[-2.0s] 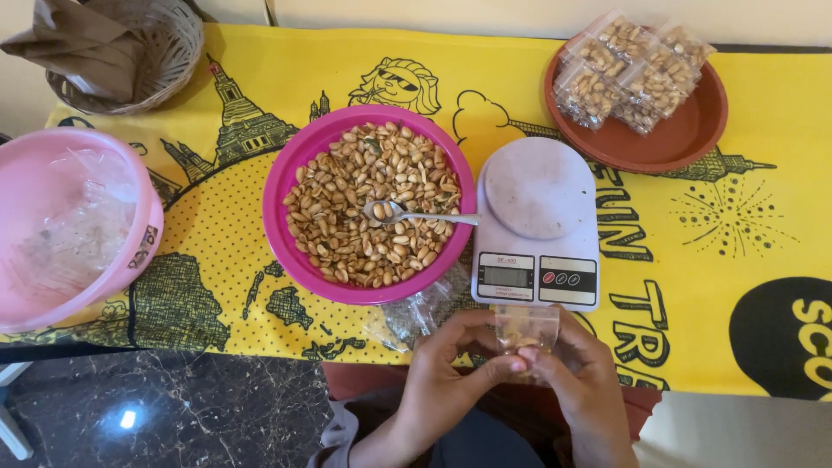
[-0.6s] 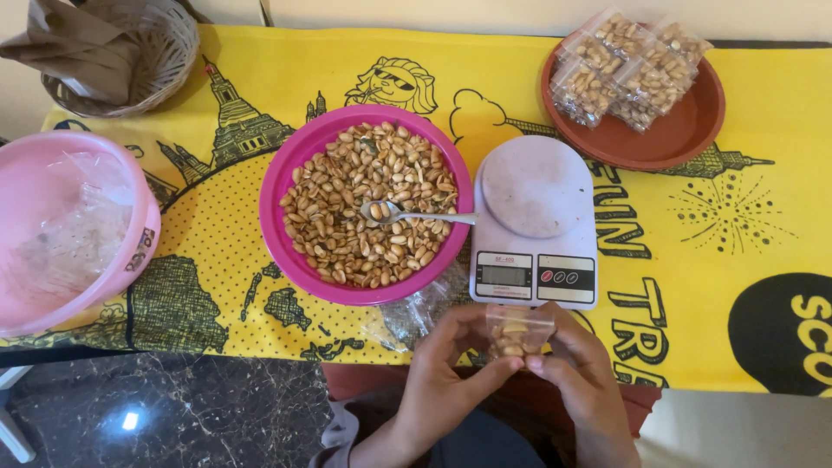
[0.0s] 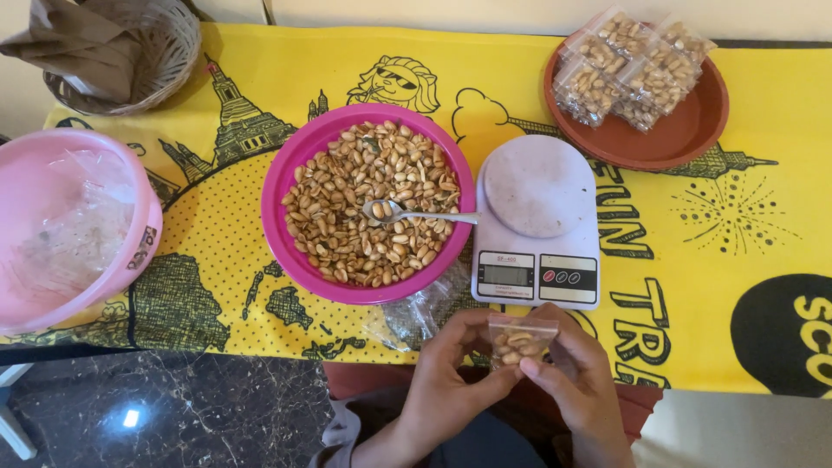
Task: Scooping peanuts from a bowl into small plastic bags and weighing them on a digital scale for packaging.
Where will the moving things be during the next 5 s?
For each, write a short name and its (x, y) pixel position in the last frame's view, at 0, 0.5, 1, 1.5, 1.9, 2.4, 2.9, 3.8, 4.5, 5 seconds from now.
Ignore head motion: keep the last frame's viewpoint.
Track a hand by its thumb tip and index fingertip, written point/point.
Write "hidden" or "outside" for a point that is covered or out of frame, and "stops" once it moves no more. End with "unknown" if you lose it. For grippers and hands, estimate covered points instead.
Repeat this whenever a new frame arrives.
small zip bag of peanuts: (521, 343) (517, 335) (515, 337) (516, 345) (509, 335) (510, 317) (518, 319) (504, 316) (500, 316) (495, 316)
left hand: (519, 363)/(507, 320) (521, 362)/(503, 319) (520, 359)/(509, 325) (519, 360)/(503, 325) (510, 352)/(494, 314) (511, 350)/(490, 301) (520, 357)/(500, 299) (510, 346)/(492, 289) (509, 347)/(486, 288) (509, 349)/(485, 289)
right hand: (526, 356)/(511, 339) (538, 343)/(522, 339) (535, 343)/(522, 339) (535, 339)/(521, 334) (520, 343)/(511, 334) (524, 345)/(522, 341) (533, 341)/(542, 356) (526, 350)/(523, 326) (517, 353)/(525, 345) (523, 347)/(531, 352)

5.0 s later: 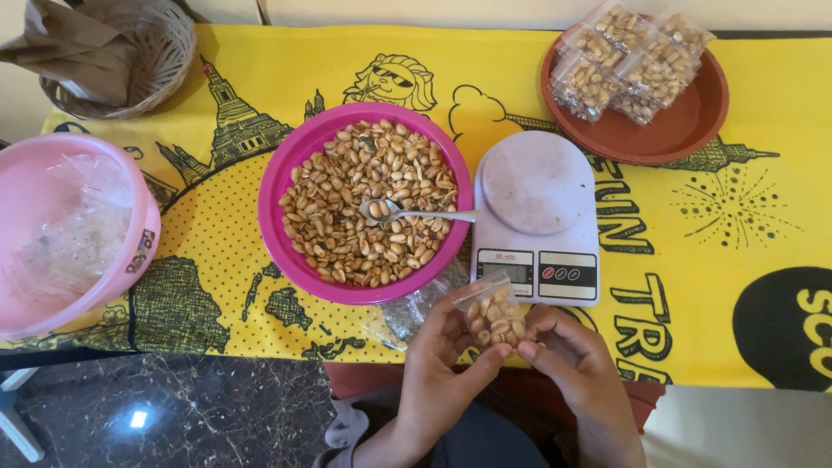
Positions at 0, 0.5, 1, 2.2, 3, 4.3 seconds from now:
small zip bag of peanuts: (493, 313) (492, 317) (496, 318) (528, 322) (688, 204) (618, 23)
left hand: (507, 346)/(482, 286) (504, 340)/(484, 293) (506, 339)/(487, 298) (520, 351)/(501, 301) (417, 320)/(420, 306) (378, 323)/(380, 315)
right hand: (521, 344)/(530, 348) (519, 344)/(521, 341) (520, 337)/(522, 338) (524, 338)/(521, 316) (704, 210)/(681, 212) (594, 72)/(583, 54)

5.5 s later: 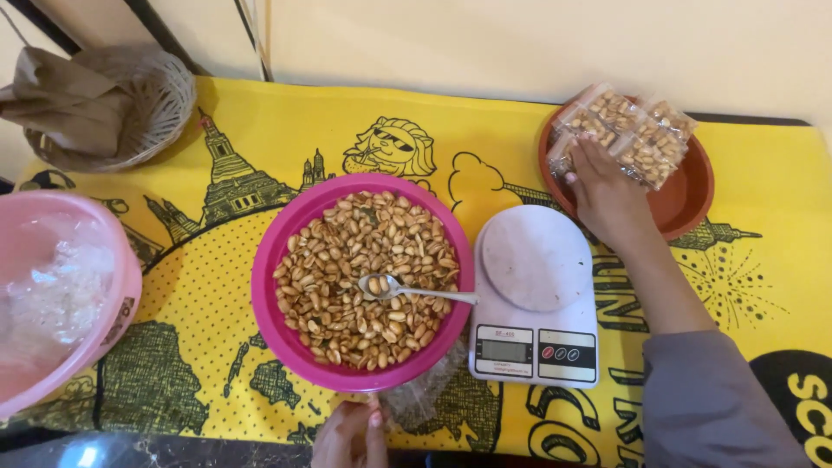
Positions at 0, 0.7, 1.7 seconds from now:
small zip bag of peanuts: (601, 126) (589, 157) (589, 157)
empty clear plastic bag: hidden (406, 411) (438, 429)
left hand: (376, 412)/(378, 404) (380, 410)/(361, 398) (428, 458)/(403, 406)
right hand: (574, 181)/(574, 146) (511, 380)/(499, 366) (478, 444)/(479, 417)

